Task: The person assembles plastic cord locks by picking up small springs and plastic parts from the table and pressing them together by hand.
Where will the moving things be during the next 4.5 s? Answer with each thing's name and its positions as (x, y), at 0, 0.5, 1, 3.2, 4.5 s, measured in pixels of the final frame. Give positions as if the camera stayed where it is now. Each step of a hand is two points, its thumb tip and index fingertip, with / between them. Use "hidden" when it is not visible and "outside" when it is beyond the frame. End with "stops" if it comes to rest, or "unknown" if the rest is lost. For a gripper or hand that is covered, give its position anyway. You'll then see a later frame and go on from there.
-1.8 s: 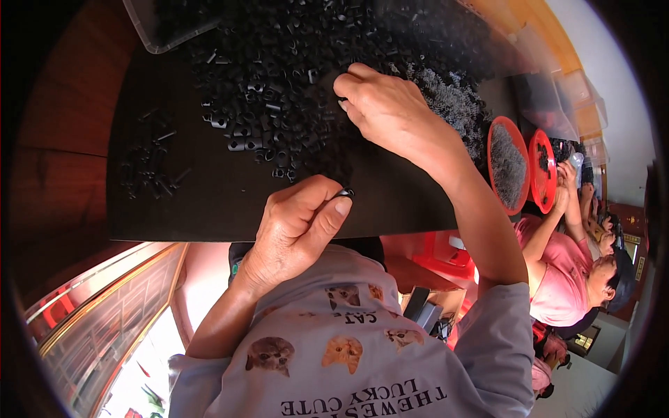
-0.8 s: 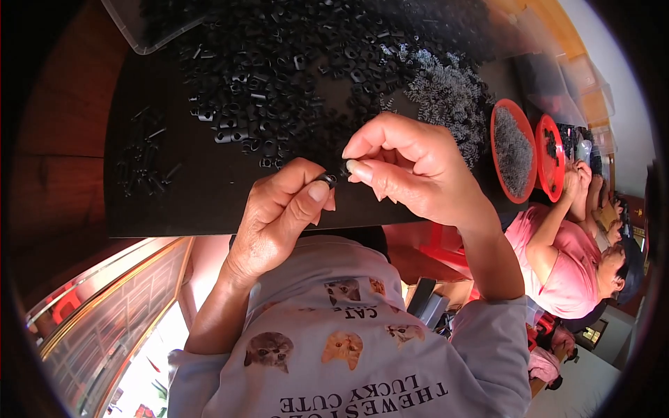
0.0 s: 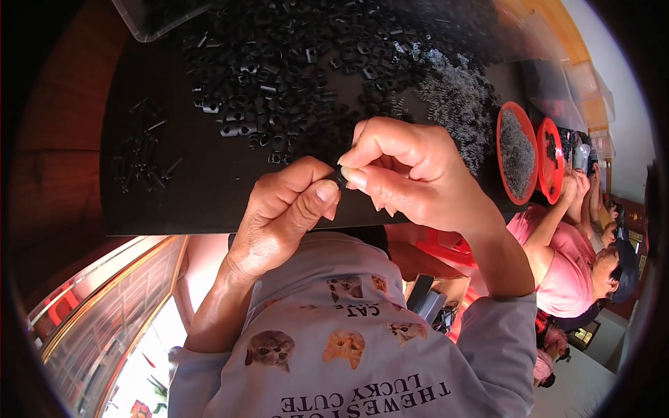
black cord lock housing: hidden hidden hidden (349, 73) (343, 150)
left hand: (331, 182)/(339, 193) (336, 179)/(339, 191) (332, 171)/(339, 188) (336, 173)/(344, 190) (341, 172)/(349, 171)
right hand: (360, 172)/(348, 173) (357, 171)/(349, 174) (349, 164)/(348, 154) (361, 76)/(360, 69) (350, 155)/(343, 131)

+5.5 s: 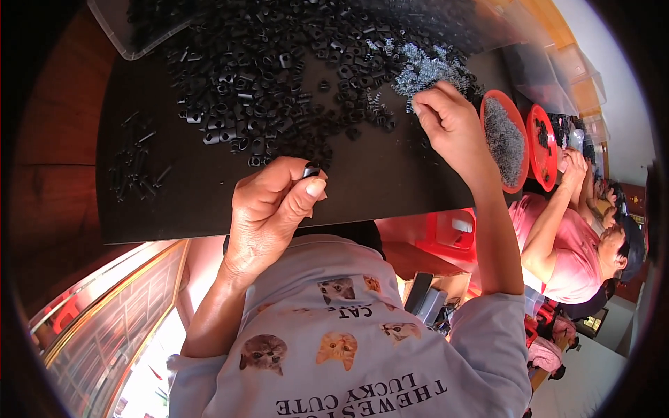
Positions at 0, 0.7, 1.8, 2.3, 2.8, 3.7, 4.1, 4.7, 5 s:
black cord lock housing: (311, 170) (312, 170) (319, 174) (314, 180) (326, 179) (325, 186) (323, 188) (323, 181) (321, 179)
left hand: (322, 182)/(320, 181) (323, 179)/(322, 180) (329, 185)/(324, 182) (326, 189)/(321, 187) (333, 192)/(329, 184) (336, 195)/(330, 189) (334, 198)/(326, 188) (322, 186)/(322, 188) (322, 189)/(324, 193)
right hand: (420, 108)/(417, 101) (399, 96)/(392, 89) (351, 177)/(342, 163) (347, 188)/(344, 170) (362, 173)/(343, 164) (353, 205)/(332, 183) (357, 206)/(330, 183) (340, 190)/(327, 170) (332, 191)/(322, 170)

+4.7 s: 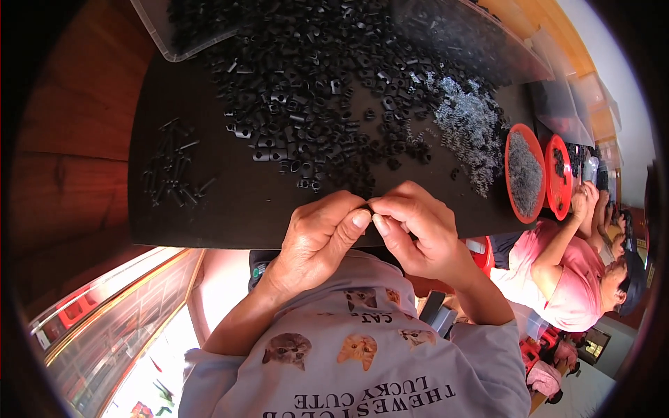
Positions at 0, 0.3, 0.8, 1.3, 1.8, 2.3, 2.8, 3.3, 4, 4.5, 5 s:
black cord lock housing: (367, 208) (366, 207) (366, 208) (354, 197) (352, 194) (348, 192) (354, 194) (360, 204) (357, 194) stops
small black cord lock plunger: hidden hidden hidden hidden (370, 106) (360, 184) (369, 191) (368, 201) (359, 188) hidden hidden
left hand: (367, 213)/(364, 213) (368, 217)/(366, 218) (365, 212)/(363, 210) (348, 198)/(359, 202) (345, 196)/(358, 202) (335, 191)/(351, 201) (346, 195)/(354, 206) (357, 205)/(363, 216) (349, 194)/(360, 208) (347, 189)/(363, 203) (349, 197)/(358, 216)
right hand: (382, 218)/(375, 201) (376, 219)/(371, 201) (377, 108)/(383, 107) (368, 112)/(370, 102) (372, 114)/(370, 104) (368, 184)/(368, 178) (382, 186)/(380, 184) (373, 204)/(377, 206) (367, 186)/(368, 190) (351, 217)/(372, 183) (354, 215)/(365, 183)

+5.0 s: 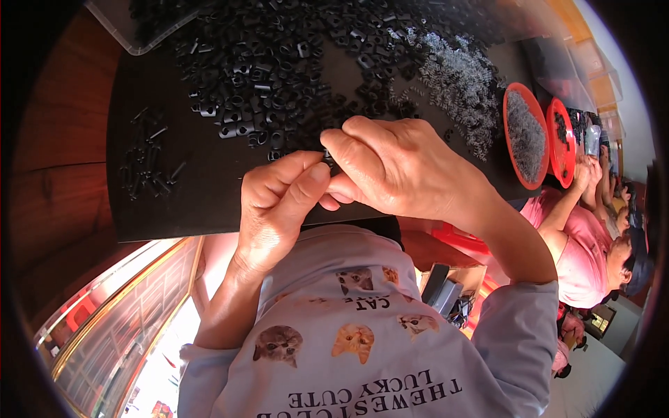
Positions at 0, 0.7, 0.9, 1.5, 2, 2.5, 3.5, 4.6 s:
black cord lock housing: (329, 159) (335, 154) (324, 162) (334, 170) (342, 177) (369, 160) hidden hidden
left hand: (322, 165)/(337, 186) (342, 166)/(345, 182) (334, 165)/(338, 179) (355, 195)/(347, 196) (340, 183)/(341, 201) (324, 168)/(344, 180) (340, 179)/(347, 184) (323, 164)/(339, 173)
right hand: (334, 185)/(341, 148) (345, 173)/(350, 149) (345, 179)/(349, 158) (347, 176)/(382, 178) (340, 208)/(364, 176) (370, 155)/(397, 140) (378, 65)/(371, 61) (341, 119)/(348, 103)

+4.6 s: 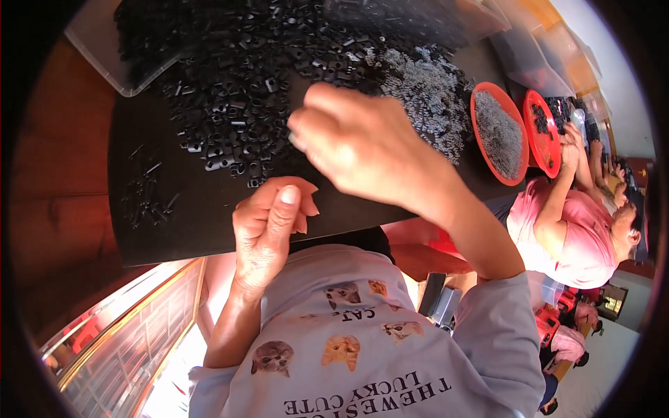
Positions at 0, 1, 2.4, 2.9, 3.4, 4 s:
small black cord lock plunger: hidden hidden hidden hidden (348, 144) (321, 187)
left hand: (292, 186)/(310, 193) (302, 197)/(312, 206) (298, 199)/(310, 212) (305, 199)/(312, 212) (312, 206)/(316, 211) (302, 205)/(317, 210)
right hand: (306, 144)/(310, 129) (386, 111)/(383, 101) (357, 164)/(349, 148) (355, 140)/(355, 128) (349, 153)/(351, 145) (332, 185)/(326, 180)

